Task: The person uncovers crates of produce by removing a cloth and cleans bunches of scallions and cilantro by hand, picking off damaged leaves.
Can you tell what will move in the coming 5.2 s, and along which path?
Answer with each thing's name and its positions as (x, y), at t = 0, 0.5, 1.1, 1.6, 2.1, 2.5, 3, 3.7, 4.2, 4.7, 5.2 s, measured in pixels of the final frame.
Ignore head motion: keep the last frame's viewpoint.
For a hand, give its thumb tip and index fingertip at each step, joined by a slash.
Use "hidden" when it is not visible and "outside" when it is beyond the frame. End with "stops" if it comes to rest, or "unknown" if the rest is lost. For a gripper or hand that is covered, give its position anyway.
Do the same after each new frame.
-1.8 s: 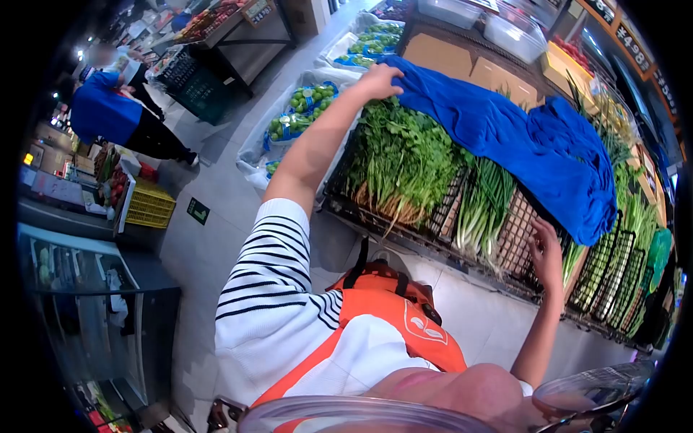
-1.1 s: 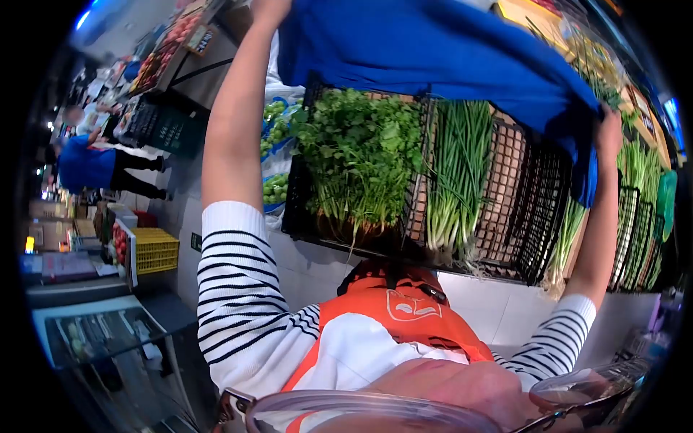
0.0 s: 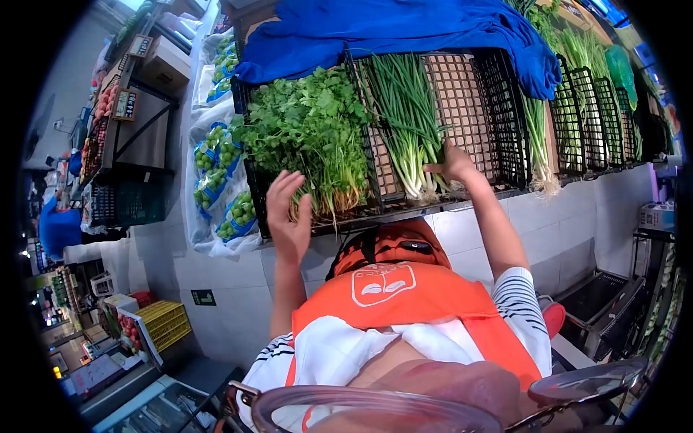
bunch of scallions: (407, 121) (412, 125) (408, 126) (407, 125) (421, 164) (412, 186) stops
left hand: (304, 194)/(301, 178) (362, 205)/(364, 192) (425, 171)/(394, 159) (430, 150)/(423, 150) (468, 226)/(450, 207) (434, 272)/(411, 242) (426, 275)/(403, 248) (423, 273)/(401, 245) stops
right hand: (425, 170)/(450, 148) (459, 149)/(452, 152) (449, 159)/(442, 153) (438, 154)/(422, 158) (455, 240)/(453, 204) (479, 273)/(462, 257) (478, 173)/(473, 168) (469, 188)/(473, 185) (528, 97)/(523, 85) (503, 170)/(501, 164) (511, 180)/(512, 174)

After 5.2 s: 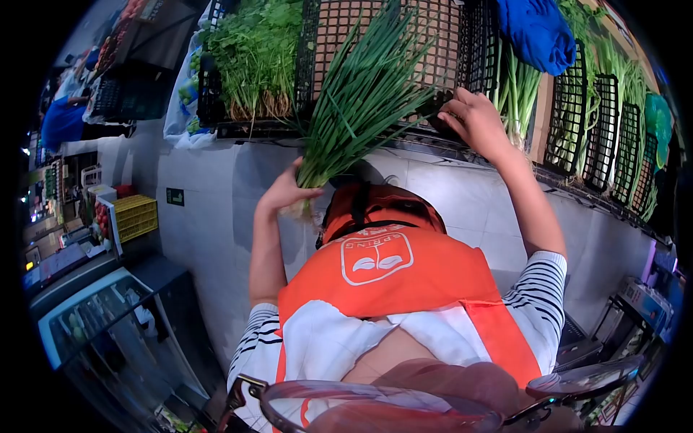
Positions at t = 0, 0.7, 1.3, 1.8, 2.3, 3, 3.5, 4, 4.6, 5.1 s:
left hand: (320, 192)/(309, 158) (322, 193)/(314, 159) (318, 194)/(315, 158) (319, 193)/(315, 160) (320, 193)/(319, 159) (323, 192)/(319, 159) (323, 192)/(320, 161) stops
right hand: (445, 117)/(451, 112) (457, 98)/(451, 84) (462, 59)/(458, 67) (441, 108)/(440, 101) (433, 116)/(433, 110) (427, 105)/(433, 98) (483, 38)/(480, 41) (444, 33)/(443, 27) (435, 48)/(434, 39) (432, 36)/(428, 34)

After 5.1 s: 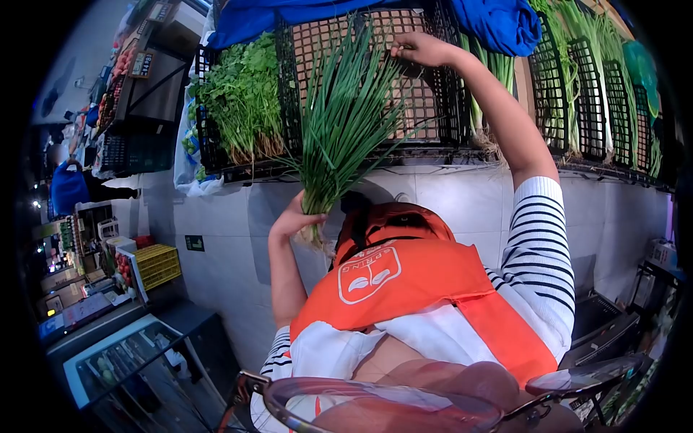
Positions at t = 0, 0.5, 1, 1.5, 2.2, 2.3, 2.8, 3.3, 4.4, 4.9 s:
bunch of scallions: (341, 128) (341, 125) (341, 126) (339, 127) (337, 126) (336, 127) (337, 133) (339, 128) (336, 136) (337, 141)
right hand: (397, 51)/(393, 50) (392, 72)/(386, 65) (393, 72)/(390, 67) (383, 24)/(378, 26) (367, 72)/(363, 71) (367, 74)/(361, 73) (379, 16)/(374, 15) outside/(443, 1) (315, 80)/(313, 77) (314, 101)/(311, 97)

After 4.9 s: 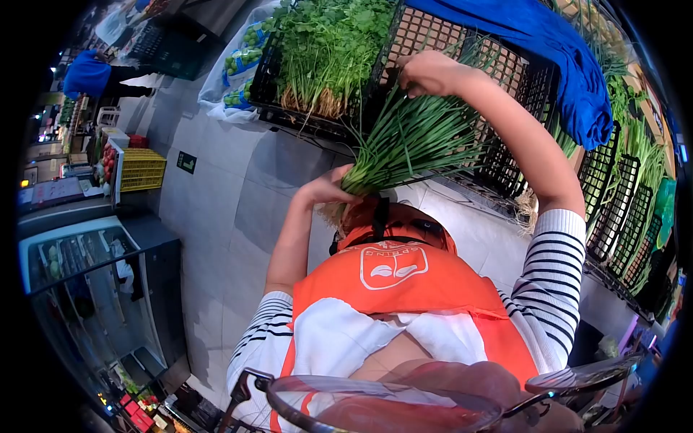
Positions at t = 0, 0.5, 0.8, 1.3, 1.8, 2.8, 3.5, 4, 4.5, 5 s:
bunch of scallions: (409, 139) (405, 138) (410, 141) (420, 127) (416, 126) stops
right hand: (413, 92)/(411, 86) (412, 89)/(414, 86) (410, 97)/(410, 85) outside/(477, 2) (609, 105)/(606, 106) (504, 79)/(505, 71) (519, 53)/(513, 48) (491, 82)/(492, 75) (493, 87)/(498, 79) (492, 100)/(492, 85)

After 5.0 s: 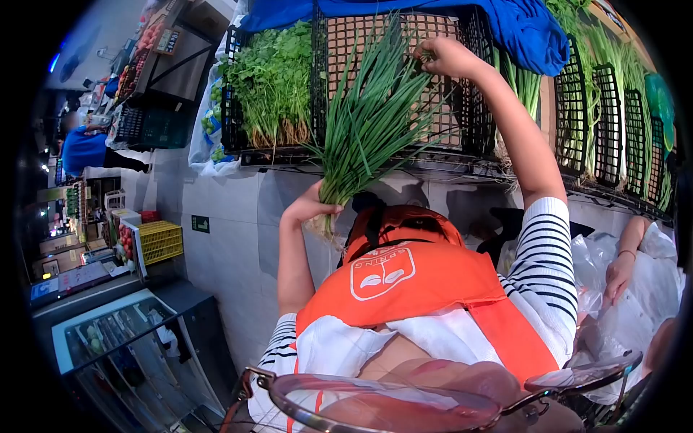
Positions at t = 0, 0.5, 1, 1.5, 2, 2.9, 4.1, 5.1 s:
right hand: (424, 68)/(419, 54) (440, 74)/(438, 64) (422, 61)/(420, 56) (384, 100)/(396, 98) (386, 103)/(391, 103) (409, 24)/(410, 21) (410, 4)/(408, 6) (512, 83)/(508, 73)

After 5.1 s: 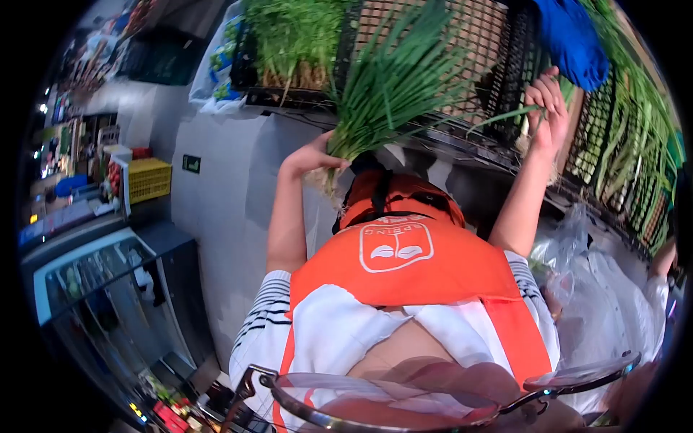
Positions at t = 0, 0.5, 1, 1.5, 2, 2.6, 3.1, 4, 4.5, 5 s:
bunch of scallions: (390, 92) (386, 86) (378, 97) (365, 60) (423, 9) (419, 26) (397, 2) (406, 2) outside outside
loose scallion leaf: (506, 116) (530, 129) (446, 184) hidden hidden hidden hidden hidden hidden hidden
left hand: (347, 165)/(350, 136) (345, 165)/(352, 139) (339, 166)/(348, 143) (334, 160)/(342, 120) (437, 45)/(403, 28) (398, 56)/(385, 54) (384, 59)/(373, 30) (394, 43)/(420, 49) (364, 35)/(389, 36) (351, 30)/(367, 36)
right hand: (558, 84)/(558, 73) (583, 117)/(585, 111) (427, 140)/(429, 155) (398, 87)/(395, 94) (483, 49)/(471, 62) (481, 69)/(470, 81) (483, 66)/(472, 76) (383, 41)/(382, 47) (367, 44)/(364, 36) (366, 20)/(373, 11)

